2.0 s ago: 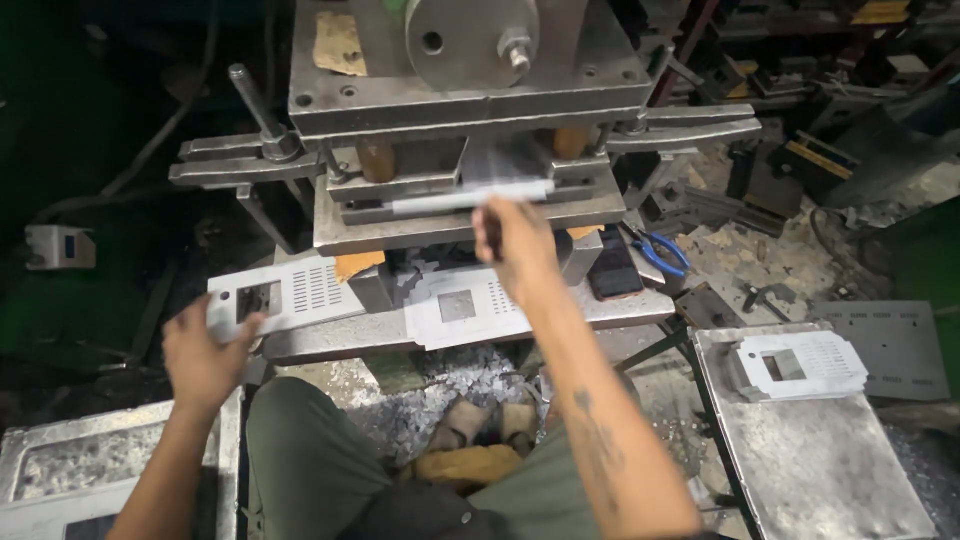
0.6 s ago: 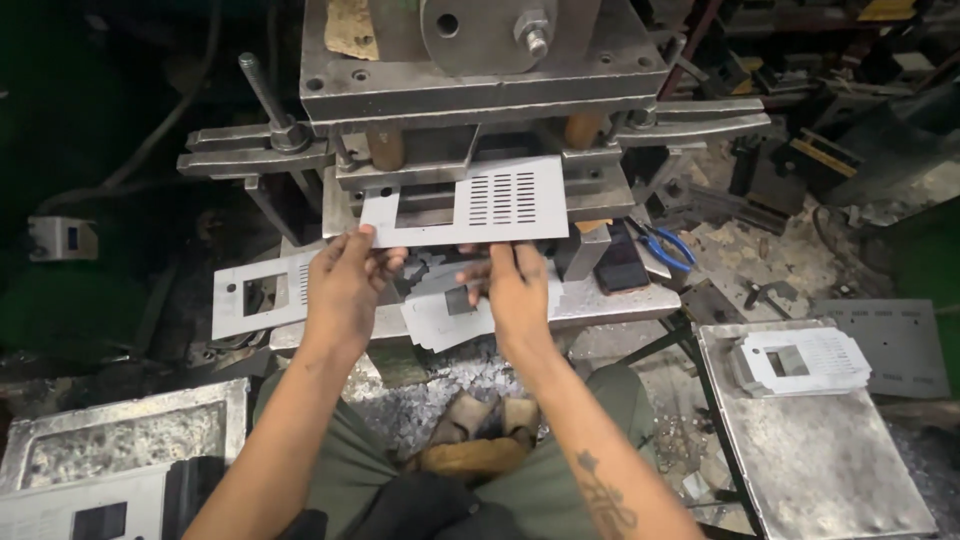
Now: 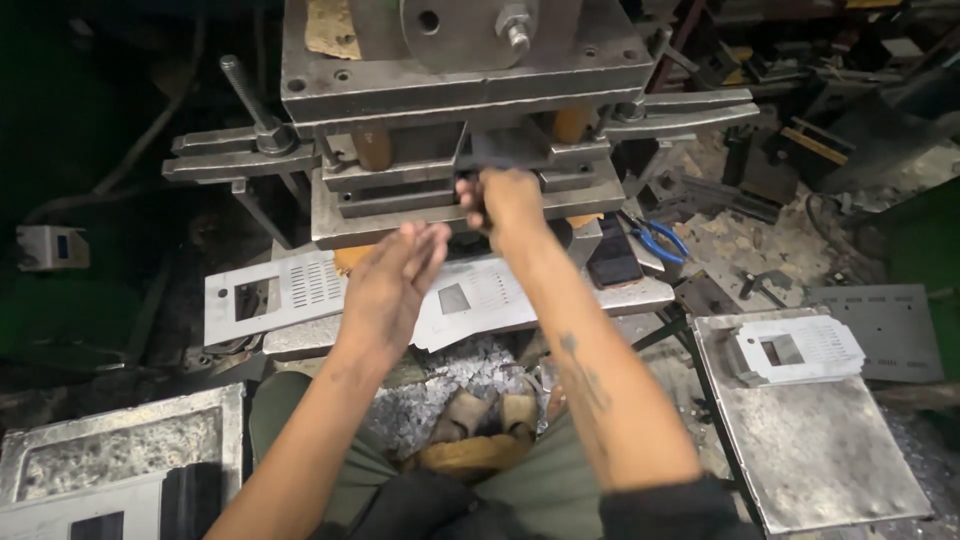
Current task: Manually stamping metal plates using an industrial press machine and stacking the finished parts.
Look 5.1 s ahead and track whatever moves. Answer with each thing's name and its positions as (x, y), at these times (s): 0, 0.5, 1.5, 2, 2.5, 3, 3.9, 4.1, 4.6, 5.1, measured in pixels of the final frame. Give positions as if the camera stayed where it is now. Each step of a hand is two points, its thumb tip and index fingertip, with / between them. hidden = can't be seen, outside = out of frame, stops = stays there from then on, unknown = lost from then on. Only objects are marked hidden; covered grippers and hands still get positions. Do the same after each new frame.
slotted metal plate: (492, 154) (493, 154) (483, 156) (472, 286) (467, 302) stops
slotted metal plate: (282, 294) (282, 294) (263, 303) (229, 312) (466, 231) (504, 147) (498, 150) (497, 147) (495, 161) (473, 221)
slotted metal plate: hidden hidden (285, 291) (285, 291) (285, 291) (285, 291) (275, 297) (274, 298) (267, 326) (234, 351)
left hand: (405, 222)/(421, 224) (266, 301)/(273, 298) (214, 368)/(221, 364) (174, 403)/(184, 398) (363, 271)/(379, 270) (400, 290)/(422, 278) (196, 320)/(182, 331) (208, 333)/(210, 343) (212, 368)/(232, 363) (205, 406)/(173, 398)
right hand: (481, 174)/(472, 181) (496, 184)/(478, 176) (485, 167)/(479, 163) (507, 320)/(501, 324) (491, 309)/(482, 310) (497, 176)/(485, 181) (487, 183)/(471, 174) (487, 181)/(471, 172) (493, 189)/(478, 178) (507, 247)/(504, 242)

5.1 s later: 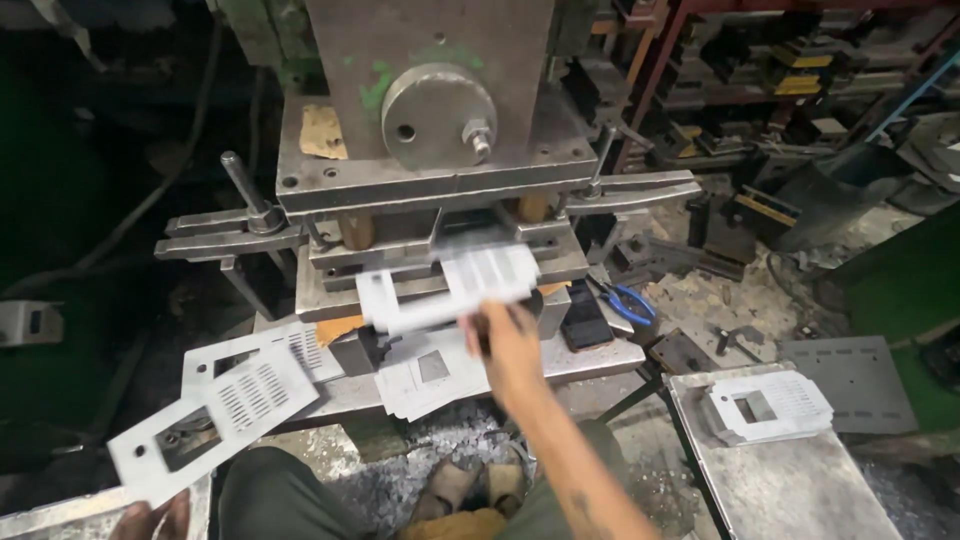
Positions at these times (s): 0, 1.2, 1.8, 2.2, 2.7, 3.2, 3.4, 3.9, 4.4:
slotted metal plate: (213, 423) (493, 254) (463, 243) (457, 229) (462, 223) (460, 224) (459, 223) (454, 232) (460, 343)
slotted metal plate: (255, 355) (255, 355) (255, 355) (255, 355) (255, 355) (255, 355) (255, 355) (240, 380) (205, 389)
left hand: (177, 486)/(144, 478) (339, 375)/(360, 368) (285, 427)/(302, 423) (294, 440)/(316, 431) (282, 443)/(301, 436) (261, 434)/(270, 431) (157, 425)/(169, 432) (178, 443)/(191, 446) (125, 467)/(148, 460)
right hand: (481, 310)/(478, 306) (478, 287)/(463, 287) (493, 265)/(474, 269) (454, 256)/(439, 263) (466, 253)/(452, 245) (463, 253)/(451, 246) (463, 250)/(449, 244) (456, 240)/(445, 238) (495, 369)/(489, 377)

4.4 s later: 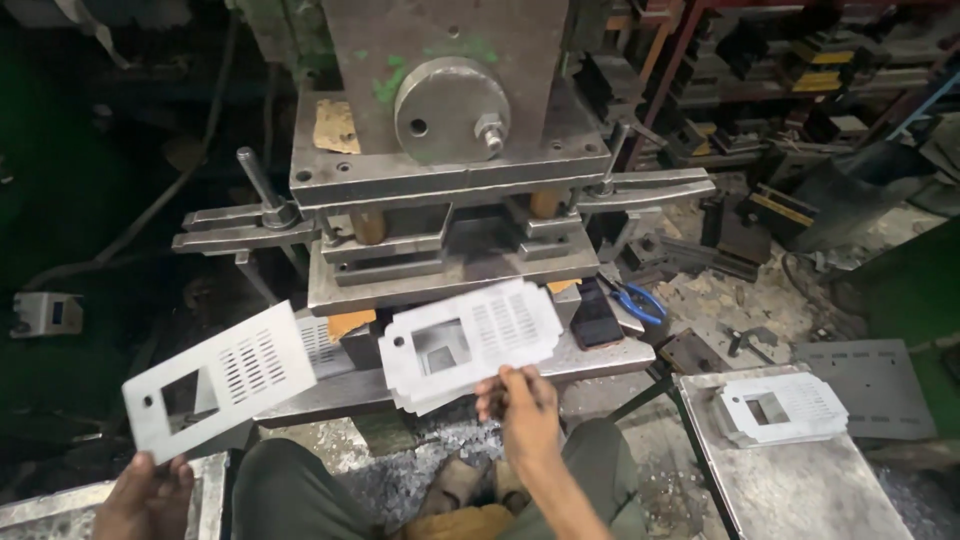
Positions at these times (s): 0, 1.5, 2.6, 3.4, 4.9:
slotted metal plate: (219, 381) (482, 217) (483, 227) (468, 347) (461, 356)
slotted metal plate: (317, 339) (317, 339) (268, 374) hidden (489, 220)
left hand: (143, 455)/(165, 449) (291, 439)/(303, 436) (209, 428)/(220, 424) unknown
right hand: (505, 365)/(499, 374) (482, 244)/(466, 231) (478, 248)/(466, 235) (502, 374)/(494, 381) (483, 246)/(472, 237)

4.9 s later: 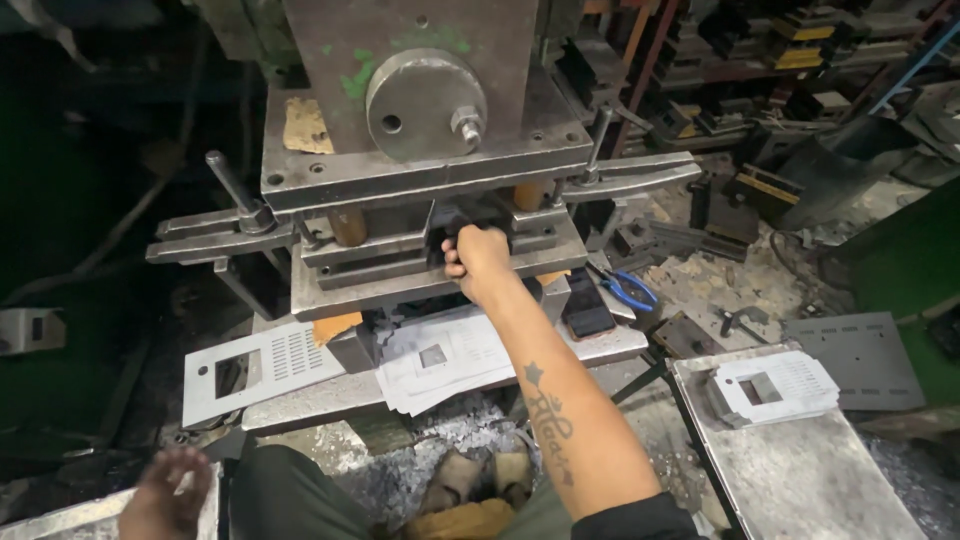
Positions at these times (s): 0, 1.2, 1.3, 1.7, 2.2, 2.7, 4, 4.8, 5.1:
slotted metal plate: (465, 218) (452, 325) (456, 347) (429, 360) (429, 360) (429, 360) (429, 360) (429, 360) hidden
slotted metal plate: (261, 369) (196, 443) (178, 434) (413, 318) (431, 244) (448, 253) (455, 219) (437, 244) (455, 350)
slotted metal plate: hidden (271, 368) (271, 368) (271, 368) (271, 368) (271, 368) (271, 368) (229, 401) (141, 461)
left hand: (176, 453)/(190, 451) (123, 490)/(146, 474) (101, 505)/(115, 487) (310, 371)/(333, 363) (364, 368)/(387, 361) (325, 456)/(343, 448) (182, 490)/(225, 477) (186, 476)/(200, 467) outside/(88, 513)
right hand: (466, 242)/(454, 234) (491, 346)/(483, 346) (494, 373)/(488, 379) (469, 379)/(456, 395) (449, 270)/(436, 275) (446, 268)/(440, 273) (455, 243)/(442, 241) (458, 257)/(450, 257) (489, 379)/(479, 384)

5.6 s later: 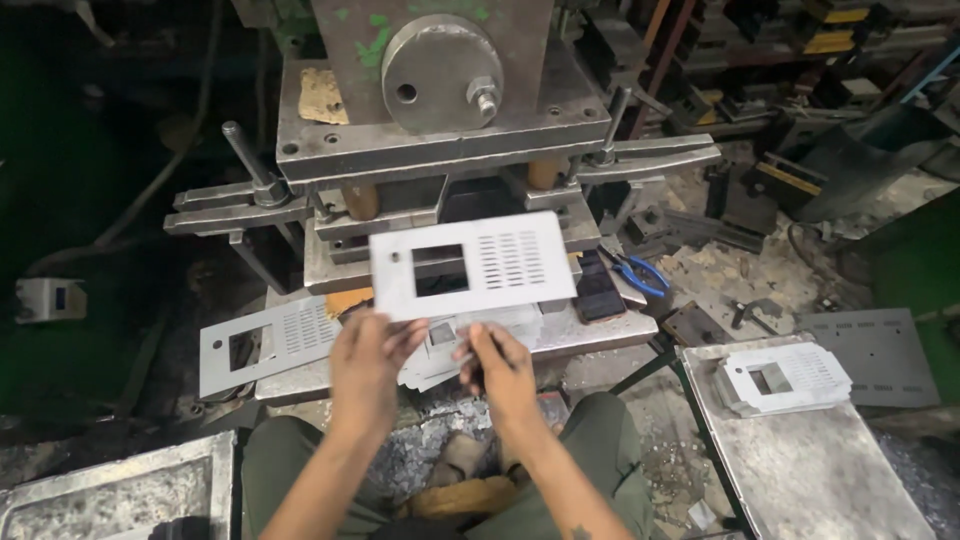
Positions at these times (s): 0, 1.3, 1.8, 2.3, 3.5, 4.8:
slotted metal plate: (471, 266) (475, 190) (475, 191) (475, 194) (462, 328) (462, 328)
slotted metal plate: (273, 341) (273, 341) (273, 341) (276, 338) (261, 329) (478, 189)
left hand: (381, 319)/(390, 312) (341, 320)/(349, 311) (179, 362)/(171, 368) (200, 374)/(204, 378) (185, 409)/(197, 404) (307, 419)/(325, 415)
right hand: (477, 327)/(461, 336) (474, 217)/(465, 208) (465, 213)/(456, 214) (467, 216)/(456, 216) (494, 366)/(486, 388) (484, 223)/(468, 213)

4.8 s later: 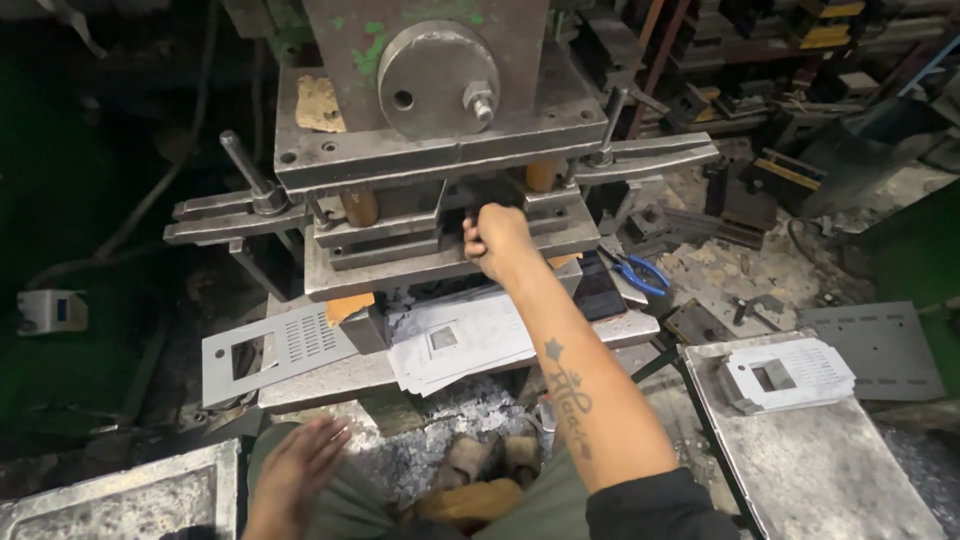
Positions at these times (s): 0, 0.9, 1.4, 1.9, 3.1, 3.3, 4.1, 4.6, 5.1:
slotted metal plate: (477, 195) (476, 196) (478, 199) (467, 333) (453, 337) stops
slotted metal plate: (279, 349) (278, 344) (282, 347) (237, 383) (505, 227) (511, 223) (479, 212) (478, 194) (480, 194)
left hand: (308, 427)/(327, 421) (202, 399)/(205, 399) (202, 393)/(205, 398) (153, 446)/(174, 454) (377, 268)/(401, 262) (387, 321)/(410, 318) (341, 442)/(359, 437) (342, 453)/(358, 450) (340, 444)/(360, 440)
right hand: (484, 227)/(467, 218) (471, 224)/(454, 221) (479, 219)/(464, 217) (505, 362)/(500, 368) (482, 268)/(462, 269) (478, 233)/(457, 241) (477, 243)/(464, 239) (477, 219)/(465, 217) (472, 213)/(466, 217)

